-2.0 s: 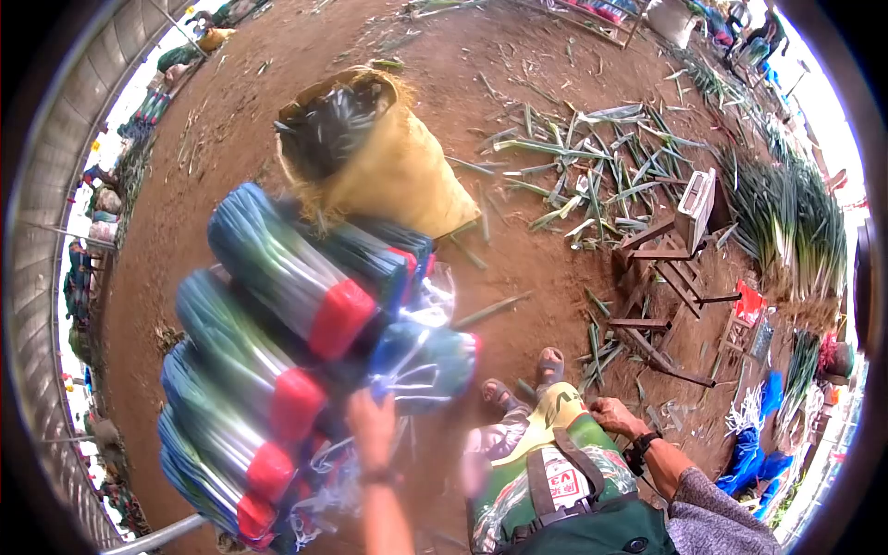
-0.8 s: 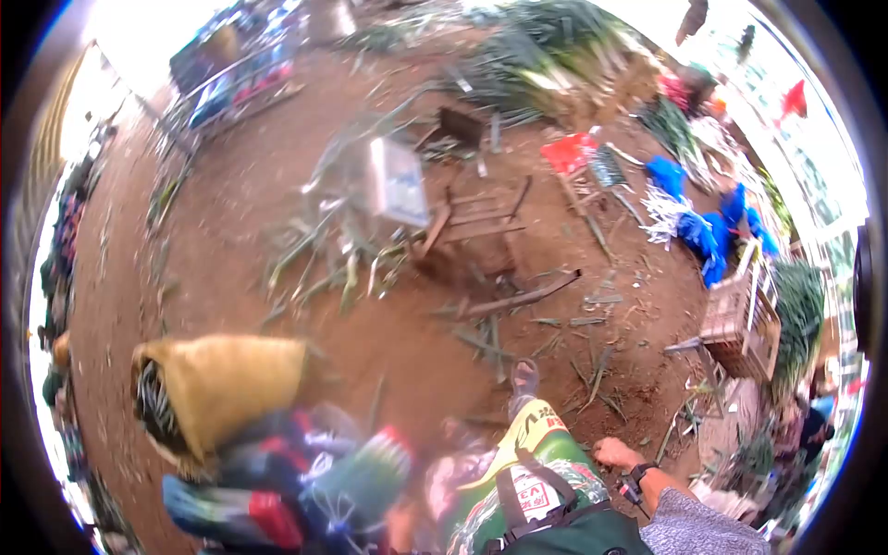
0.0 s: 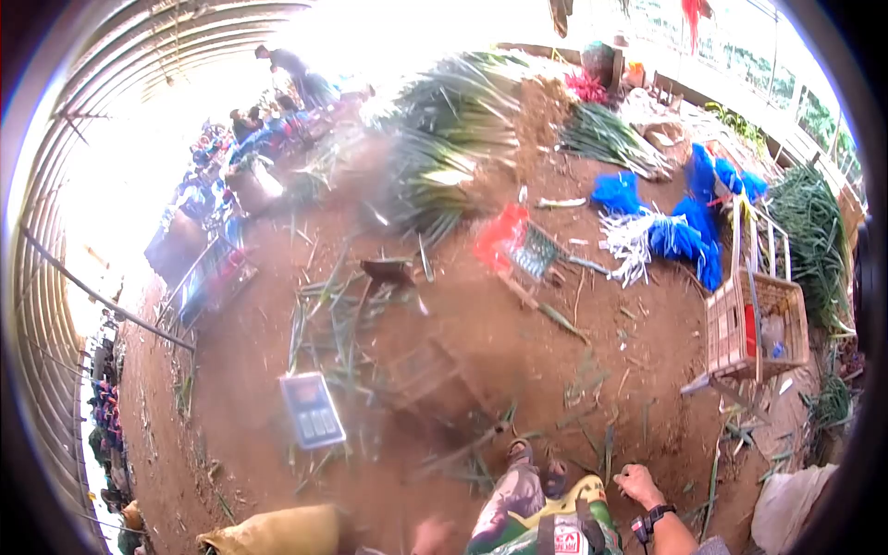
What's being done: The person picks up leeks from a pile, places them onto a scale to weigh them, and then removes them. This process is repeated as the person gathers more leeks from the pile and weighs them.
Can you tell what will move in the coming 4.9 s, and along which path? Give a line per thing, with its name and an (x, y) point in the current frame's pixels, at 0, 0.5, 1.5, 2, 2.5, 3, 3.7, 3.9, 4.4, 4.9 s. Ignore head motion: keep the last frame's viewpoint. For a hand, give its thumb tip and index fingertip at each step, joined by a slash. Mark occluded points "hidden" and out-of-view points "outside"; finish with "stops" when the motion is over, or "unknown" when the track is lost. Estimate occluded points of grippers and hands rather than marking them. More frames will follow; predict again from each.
left hand: (454, 522)/(453, 516) (460, 453)/(461, 449) (445, 343)/(451, 348) (406, 300)/(410, 306) (430, 274)/(432, 283) (443, 278)/(446, 283) (441, 278)/(446, 283) (442, 277)/(447, 282) stops
right hand: (617, 479)/(620, 482) (629, 429)/(631, 429) (498, 239)/(506, 243) (428, 220)/(434, 225) (394, 240)/(403, 240) (388, 270)/(393, 268) (399, 254)/(400, 255) (399, 258)/(401, 259) (406, 262)/(408, 265) (390, 274)/(391, 272)

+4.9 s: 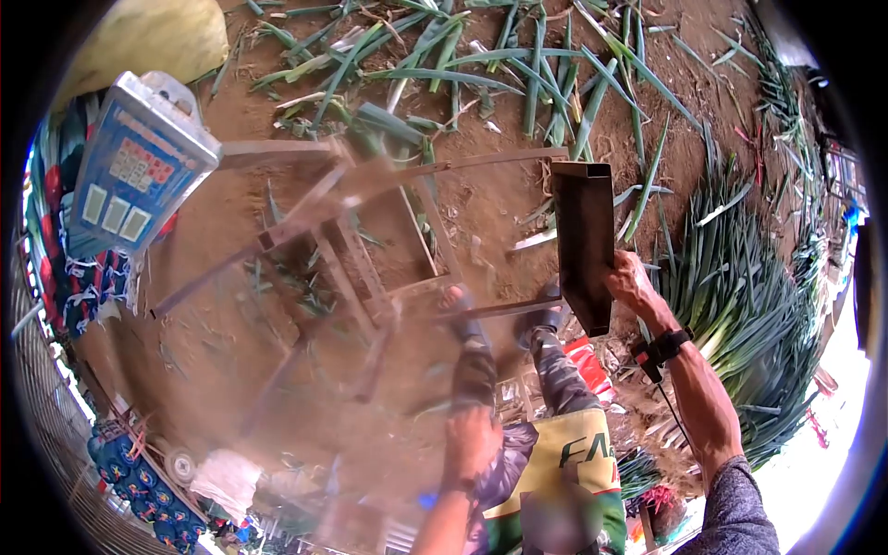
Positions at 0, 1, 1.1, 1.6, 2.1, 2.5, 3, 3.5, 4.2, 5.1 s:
sliding metal end plate of the scale rack: (584, 246) (499, 235) (490, 238) (483, 236) (468, 241) stops
left hand: (495, 421)/(487, 413) (489, 421)/(482, 414) (489, 422)/(483, 414) (485, 428)/(477, 418) (472, 437)/(467, 423) (523, 460)/(520, 444) (668, 443)/(656, 434) (687, 424)/(682, 413) (698, 395)/(693, 385) (692, 381)/(690, 373)
right hand: (601, 268)/(605, 268) (511, 256)/(514, 257) (502, 260)/(505, 260) (514, 291)/(514, 280) (563, 405)/(566, 404) (567, 433)/(567, 423) (671, 448)/(662, 441) (663, 478)/(655, 473) (689, 424)/(684, 421) (710, 413)/(706, 412)

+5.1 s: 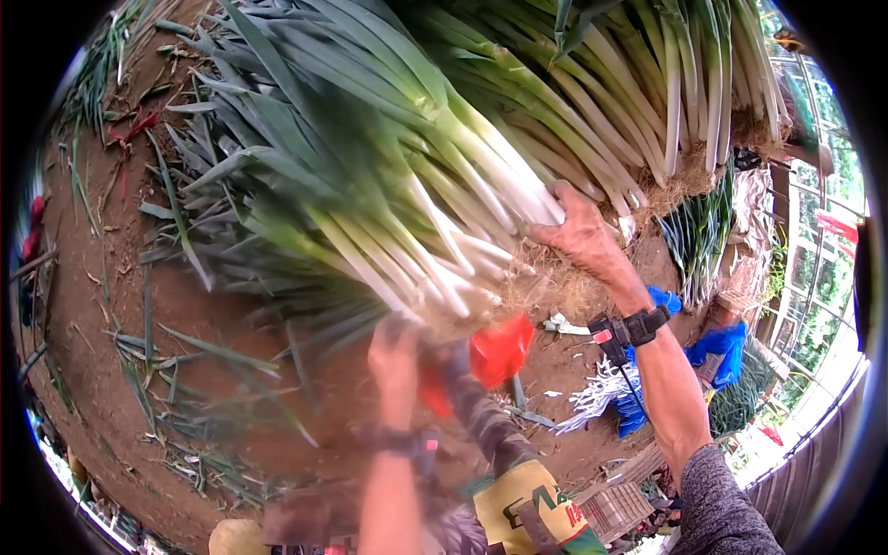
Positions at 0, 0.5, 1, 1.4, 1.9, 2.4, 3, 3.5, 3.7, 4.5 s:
bunch of loose leeks: (409, 160) (370, 194) (363, 198) (352, 201) (306, 210) (222, 549) outside outside outside outside
left hand: (412, 328)/(404, 316) (405, 300)/(398, 293) (420, 299)/(415, 295) (416, 337)/(413, 320) (441, 412)/(442, 372) outside outside outside outside outside
right hand: (530, 231)/(552, 185) (449, 288)/(467, 258) (438, 303)/(453, 278) (455, 349)/(458, 295) (463, 404)/(483, 324) outside unknown

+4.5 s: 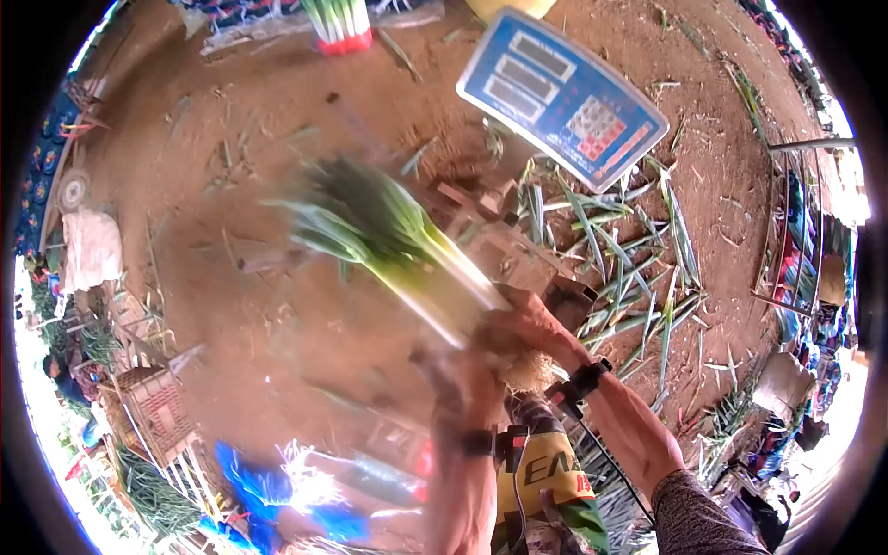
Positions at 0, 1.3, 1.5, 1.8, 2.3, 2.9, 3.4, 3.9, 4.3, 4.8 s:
bunch of loose leeks: (405, 257) (436, 260) (431, 260) (433, 261) (431, 267) (428, 258) (436, 263) stops
left hand: (461, 335)/(468, 325) (518, 331)/(516, 331) (513, 341)/(509, 341) (501, 330)/(492, 327) (494, 325)/(487, 320) (477, 350)/(474, 346) (442, 425)/(435, 417) (467, 475)/(463, 460) (500, 494)/(498, 482) (520, 521)/(519, 510)
right hand: (485, 323)/(484, 290) (541, 293)/(534, 281) (533, 320)/(530, 309) (521, 328)/(521, 330) (514, 323)/(518, 324) (516, 320)/(514, 317) (561, 406)/(562, 411) (493, 519)/(489, 518) (498, 552)/(495, 545) (488, 554)/(485, 552)

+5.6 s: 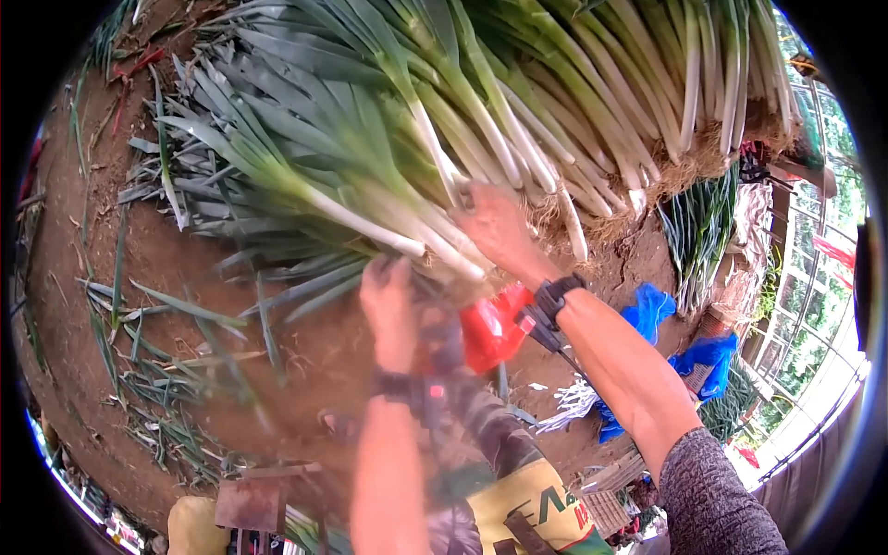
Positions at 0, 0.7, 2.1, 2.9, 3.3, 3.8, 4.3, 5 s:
bunch of loose leeks: (298, 191) (333, 225) (414, 245) (299, 393) (325, 366) (328, 351) (338, 350) (347, 361)
left hand: (404, 261)/(382, 255) (427, 294)/(423, 284) (563, 397)/(564, 381) (466, 505)/(454, 501) (469, 484)/(460, 480) (462, 466)/(452, 471) (466, 458)/(452, 456) (465, 467)/(446, 450)
right hand: (455, 212)/(464, 193) (498, 219)/(511, 201) (562, 467)/(557, 420) (497, 158)/(522, 127) (498, 163)/(521, 133) (535, 154)/(557, 129) (534, 162)/(552, 130) (530, 162)/(547, 142)

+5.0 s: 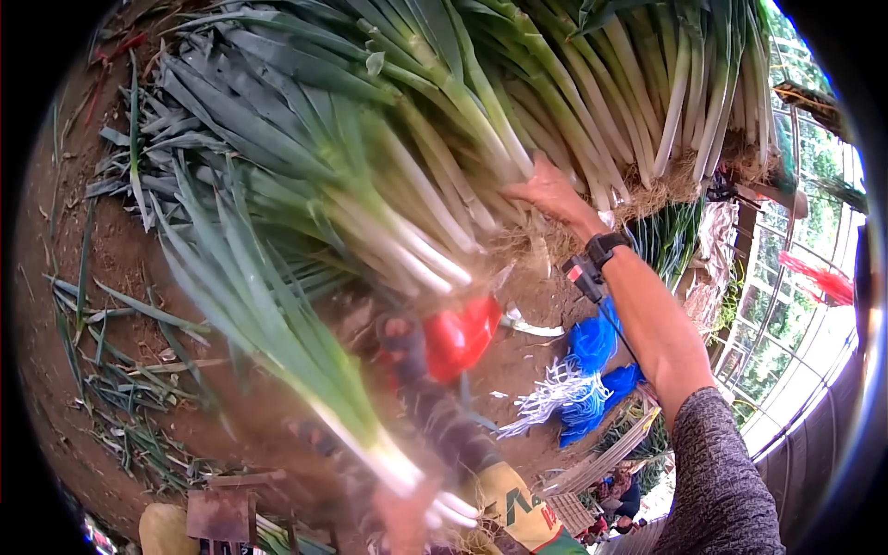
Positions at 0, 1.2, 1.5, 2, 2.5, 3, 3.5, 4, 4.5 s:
bunch of loose leeks: (316, 377) (292, 522) outside outside outside outside outside (270, 550) (276, 546)
left hand: (436, 480)/(416, 464) outside outside outside outside outside (250, 550)/(249, 546) (238, 546)/(237, 534) (238, 537)/(239, 529)
right hand: (505, 185)/(523, 164) outside outside unknown

